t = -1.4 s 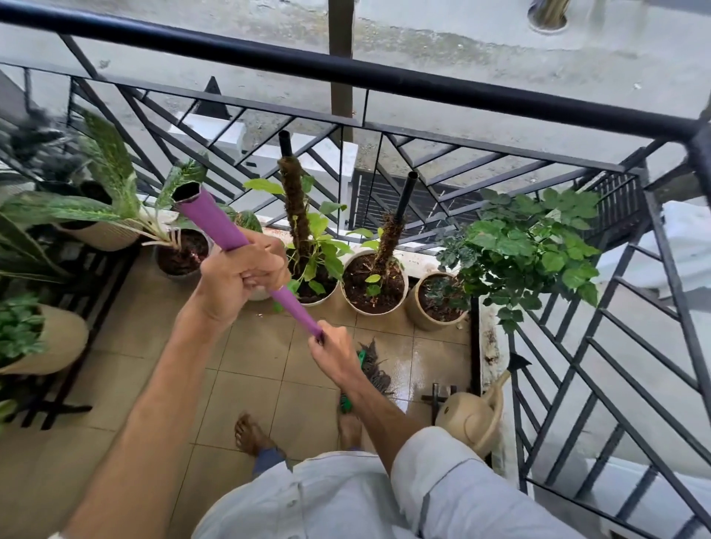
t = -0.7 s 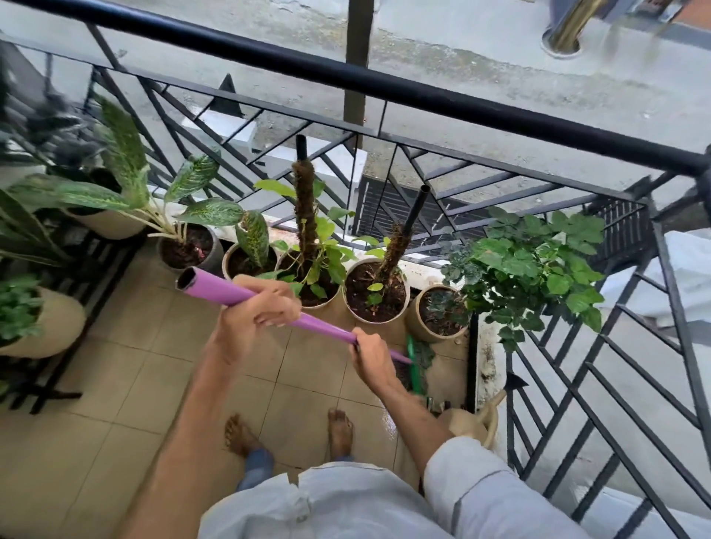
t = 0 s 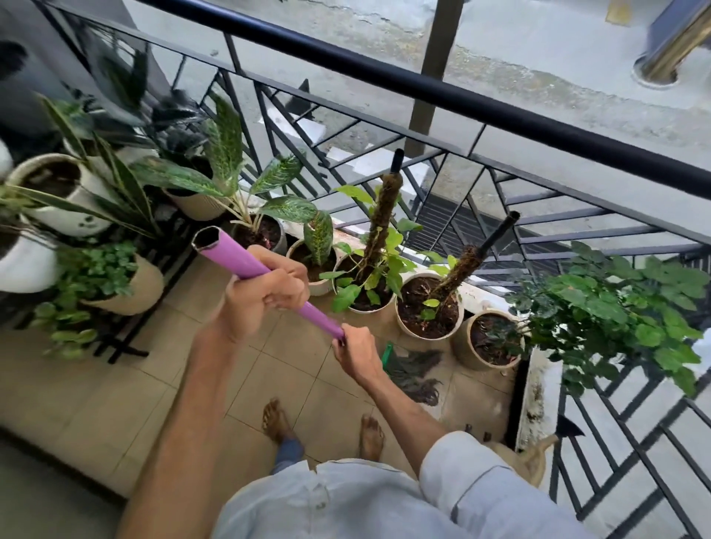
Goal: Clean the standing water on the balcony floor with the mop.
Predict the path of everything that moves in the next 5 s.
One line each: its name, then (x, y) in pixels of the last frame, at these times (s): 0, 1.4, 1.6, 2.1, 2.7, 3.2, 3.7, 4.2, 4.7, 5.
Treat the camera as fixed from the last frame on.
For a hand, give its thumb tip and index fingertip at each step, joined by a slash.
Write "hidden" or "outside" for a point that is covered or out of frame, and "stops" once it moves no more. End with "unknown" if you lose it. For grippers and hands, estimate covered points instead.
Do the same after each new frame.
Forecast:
mop with pink handle: (333, 329) (203, 286) (203, 255) (92, 271) (9, 271) (80, 201) outside outside outside outside
left hand: (302, 286)/(271, 295) (143, 234)/(96, 239) (124, 205)/(79, 209) outside outside outside outside outside outside outside
right hand: (336, 341)/(339, 341) (241, 305)/(240, 308) (240, 273)/(245, 278) (159, 296)/(166, 298) (90, 293)/(92, 298) (146, 232)/(158, 236) (46, 282)/(57, 285) (28, 226)/(39, 228) (50, 277)/(53, 280) (49, 326)/(53, 330)

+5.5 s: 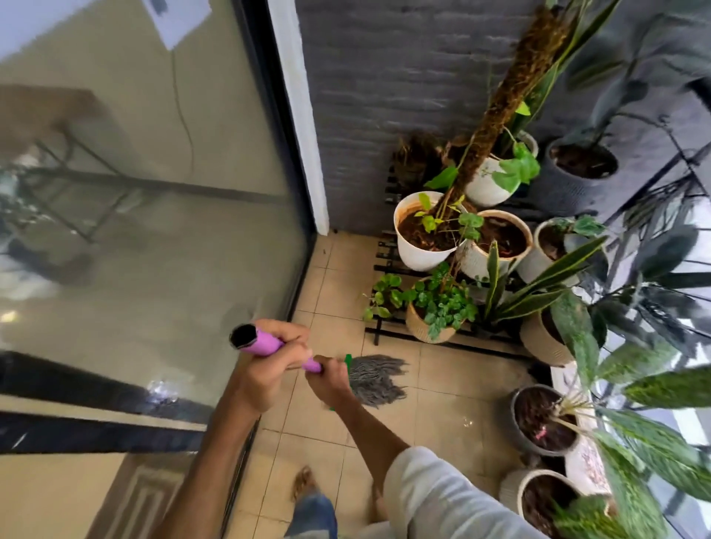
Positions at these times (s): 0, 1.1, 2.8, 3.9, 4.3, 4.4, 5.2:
mop with pink handle: (312, 366) (455, 330) (442, 360) (232, 332) (296, 380) (334, 421) outside
left hand: (311, 343)/(284, 366) (441, 310)/(433, 322) (456, 332)/(434, 338) (204, 308)/(168, 312) (277, 371)/(251, 380) (314, 416)/(294, 416) outside
right hand: (313, 376)/(315, 383) (458, 348)/(453, 346) (432, 374)/(434, 379) (250, 343)/(256, 343) (309, 385)/(315, 389) (338, 415)/(345, 417) outside

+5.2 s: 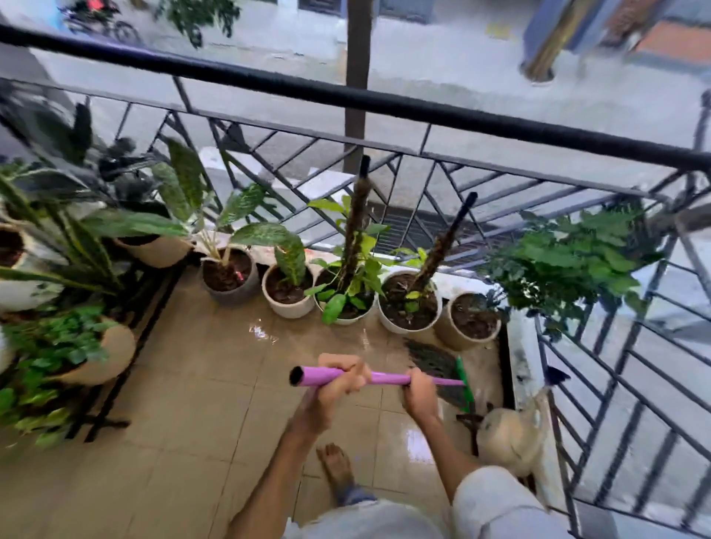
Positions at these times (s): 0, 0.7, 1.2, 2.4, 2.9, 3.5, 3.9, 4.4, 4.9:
mop with pink handle: (391, 379) (221, 386) (167, 402) (354, 352) (145, 377) outside (60, 316) (329, 345) (346, 352)
left hand: (365, 376)/(351, 389) (153, 406)/(125, 437) (88, 448)/(81, 450) (341, 336)/(323, 353) unknown
right hand: (410, 393)/(408, 393) (238, 383)/(244, 384) (200, 393)/(206, 389) (352, 361)/(359, 361) (157, 377)/(166, 380) outside/(15, 324) (129, 335)/(142, 331) (348, 358)/(353, 360) (353, 362)/(358, 368)

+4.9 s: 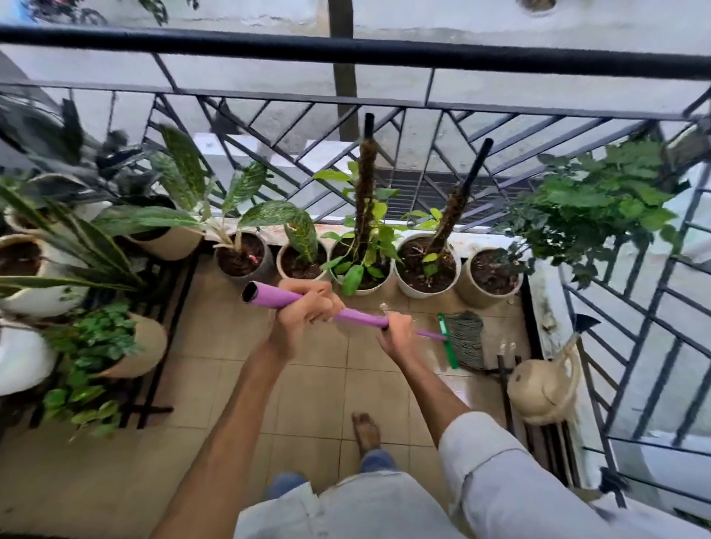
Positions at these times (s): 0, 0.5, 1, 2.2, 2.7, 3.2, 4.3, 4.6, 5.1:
mop with pink handle: (371, 320) (83, 372) (86, 408) (347, 484) (73, 435) (178, 462) (385, 480) (323, 437) (348, 461)
left hand: (329, 298)/(309, 313) outside outside (283, 529)/(238, 528) outside outside outside outside outside
right hand: (377, 330)/(383, 335) (137, 362)/(149, 365) (144, 393)/(152, 393) (350, 460)/(347, 459) (133, 411)/(136, 411) (210, 425)/(217, 430) (393, 453)/(391, 450) (339, 404)/(338, 404) (364, 430)/(365, 428)

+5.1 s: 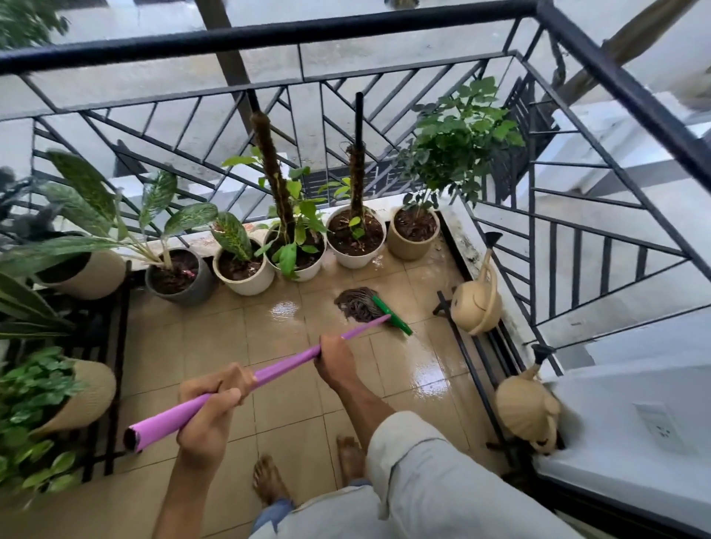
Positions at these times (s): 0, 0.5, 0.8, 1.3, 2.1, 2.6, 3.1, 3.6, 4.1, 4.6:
mop with pink handle: (302, 358) (372, 421) (369, 423) (260, 402) outside outside outside outside outside outside
left hand: (238, 388)/(231, 389) (316, 411)/(282, 427) (314, 406)/(282, 421) (164, 429)/(138, 462) outside unknown
right hand: (323, 353)/(324, 352) (391, 419)/(392, 419) (386, 422)/(388, 419) (284, 393)/(285, 392) outside outside outside outside outside outside

